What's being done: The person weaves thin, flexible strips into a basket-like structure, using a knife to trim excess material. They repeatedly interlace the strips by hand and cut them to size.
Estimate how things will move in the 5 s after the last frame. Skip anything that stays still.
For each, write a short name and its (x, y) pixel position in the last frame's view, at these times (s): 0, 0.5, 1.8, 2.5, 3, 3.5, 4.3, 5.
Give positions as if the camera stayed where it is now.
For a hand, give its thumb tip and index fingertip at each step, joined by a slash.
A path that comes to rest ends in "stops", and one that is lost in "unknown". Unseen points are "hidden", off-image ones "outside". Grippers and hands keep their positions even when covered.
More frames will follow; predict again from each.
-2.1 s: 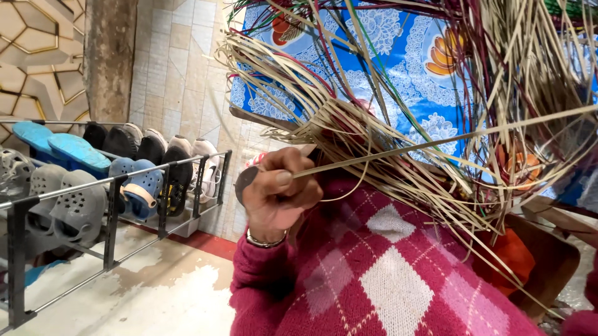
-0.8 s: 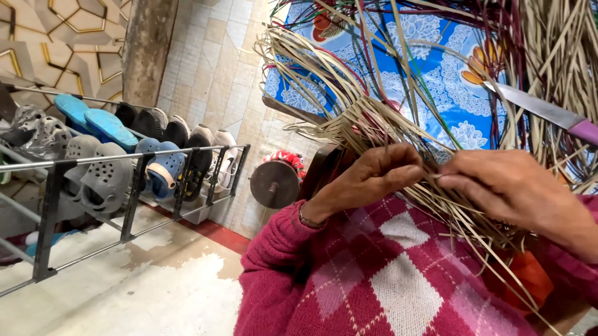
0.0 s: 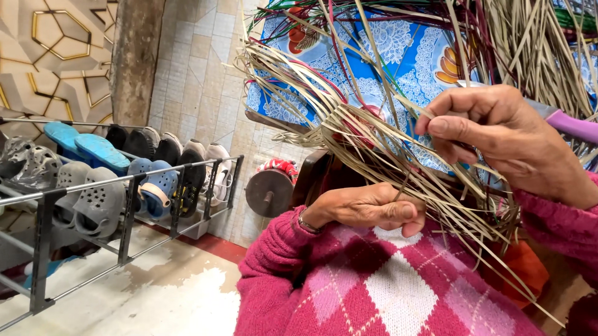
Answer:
partly woven basket of strips: (348, 126) (348, 126) (348, 126) (348, 126) (337, 120) (333, 124) (332, 126) (334, 131)
long beige weaving strip: (419, 154) (416, 159) (416, 141) (420, 101) (387, 112) (328, 109) (336, 95) (325, 112)
left hand: (414, 214)/(404, 236) (413, 214)/(404, 237) (401, 152)/(407, 160) (180, 204)/(172, 173) (306, 119)/(306, 119) (309, 118)/(313, 117) (307, 123)/(307, 127) (312, 118)/(310, 121)
right hand: (429, 126)/(418, 137) (420, 132)/(421, 145) (426, 124)/(428, 143) (437, 107)/(431, 110) (401, 119)/(398, 117) (334, 100)/(354, 118) (355, 68)/(340, 89) (331, 109)/(335, 114)

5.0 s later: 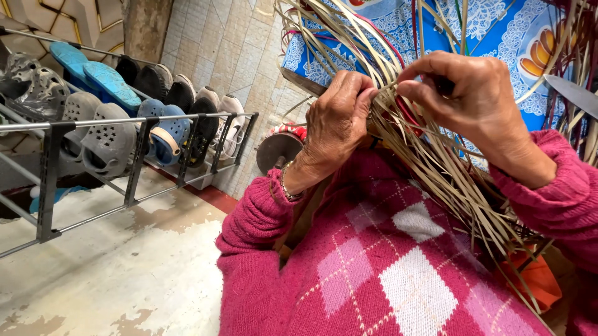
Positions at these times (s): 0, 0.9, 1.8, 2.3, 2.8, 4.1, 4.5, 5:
long beige weaving strip: (391, 86) (387, 90) (399, 86) (400, 84) (399, 88) (397, 85) (387, 80) (478, 71)
left hand: (372, 90)/(368, 93) (374, 93)/(369, 99) (378, 93)/(374, 100) (384, 96)/(382, 98) (387, 93)/(384, 95) (377, 92)/(375, 99) (376, 91)/(375, 92) (377, 87)/(382, 93)
right hand: (400, 83)/(402, 90) (409, 68)/(402, 82) (419, 77)/(433, 86) (422, 77)/(434, 80) (407, 89)/(415, 72) (415, 78)/(416, 77) (386, 83)/(390, 77) (394, 103)/(396, 105)

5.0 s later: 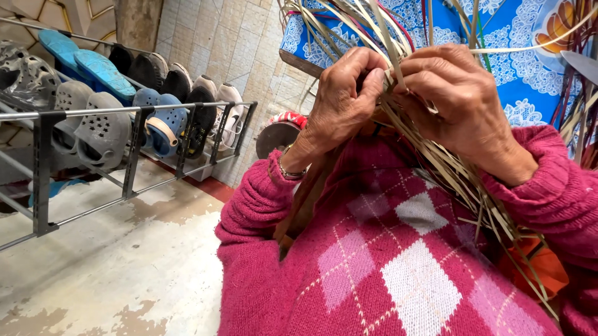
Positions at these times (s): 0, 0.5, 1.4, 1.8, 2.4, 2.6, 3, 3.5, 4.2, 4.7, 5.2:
partly woven basket of strips: (394, 101) (399, 97) (414, 102) (407, 103) (403, 105) (406, 104) (413, 104) (421, 98) (423, 98) (435, 102) (431, 107)
long beige weaving strip: (486, 51) (469, 53) (496, 48) (503, 49) (492, 48) (497, 49) (493, 48) (455, 30) (496, 47) (528, 39) (519, 36)
left hand: (377, 71)/(382, 77) (384, 69)/(380, 75) (404, 78)/(396, 86) (398, 81)/(392, 90) (392, 72)/(389, 83) (399, 70)/(388, 82) (403, 70)/(398, 75) (409, 74)/(396, 87) (407, 71)/(396, 81) (421, 79)/(410, 81) (414, 80)/(409, 81)
right hand: (395, 88)/(398, 90) (405, 103)/(417, 108) (413, 80)/(411, 84) (419, 72)/(412, 67) (399, 95)/(411, 89) (409, 101)/(417, 95) (422, 93)/(423, 102) (444, 64)/(438, 56) (431, 102)/(437, 96) (431, 71)/(438, 85) (424, 81)/(437, 78)

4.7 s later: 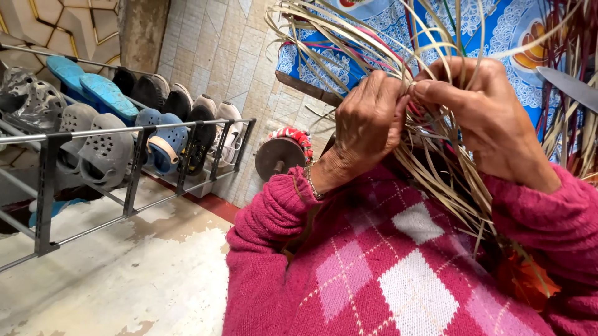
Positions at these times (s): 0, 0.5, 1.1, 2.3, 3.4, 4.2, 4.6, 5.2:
partly woven basket of strips: (419, 114) (415, 118) (414, 122) (407, 110) (405, 99) (413, 117) (407, 114) (406, 116)
long beige weaving strip: (495, 56) (488, 54) (488, 65) (523, 143) hidden hidden hidden hidden
left hand: (405, 93)/(396, 95) (399, 94)/(395, 95) (407, 90)/(396, 95) (419, 70)/(397, 88) unknown
right hand: (412, 86)/(420, 98) (408, 95)/(420, 92) (421, 104)/(425, 105) (419, 116)/(423, 80) (519, 176)/(542, 150) (474, 182)/(469, 156) (393, 152)/(392, 135) (407, 143)/(408, 137)

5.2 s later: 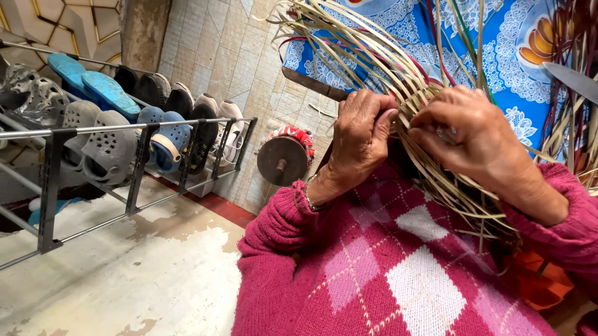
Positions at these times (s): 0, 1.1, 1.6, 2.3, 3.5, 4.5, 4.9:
partly woven basket of strips: (411, 110) (386, 110) (405, 103) (410, 103) (436, 104) stops
knife with purple handle: (574, 82) (574, 82) (574, 82) (574, 82) outside hidden hidden
long beige weaving strip: hidden (415, 83) (448, 103) (488, 110) outside hidden hidden
left hand: (393, 111)/(392, 112) (379, 94)/(374, 105) (392, 85)/(379, 97) (387, 77)/(386, 80) outside (489, 78)/(482, 53) (483, 80)/(481, 55)
right hand: (415, 135)/(416, 129) (380, 130)/(364, 118) (487, 114)/(469, 115) (581, 174)/(569, 202) outside outside outside

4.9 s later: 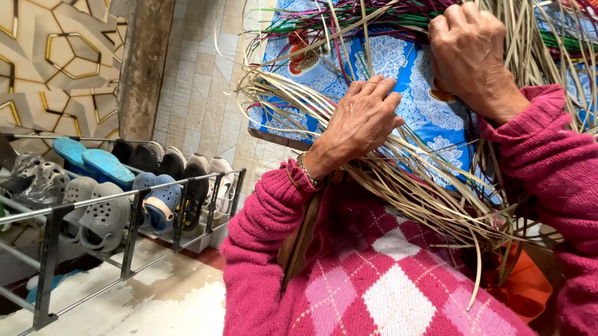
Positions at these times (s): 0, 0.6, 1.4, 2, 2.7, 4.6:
long beige weaving strip: hidden hidden (399, 50) (397, 77) (520, 136) (488, 128)
left hand: (402, 122)/(395, 103) (403, 105)/(397, 97) (407, 59)/(405, 63) (392, 55)/(393, 53) (414, 157)/(403, 156) (459, 142)/(457, 144)
right hand: (437, 32)/(443, 33) (441, 34)/(442, 28) (409, 84)/(410, 83) (423, 143)/(427, 127) (418, 147)/(428, 141) (485, 134)/(489, 106)

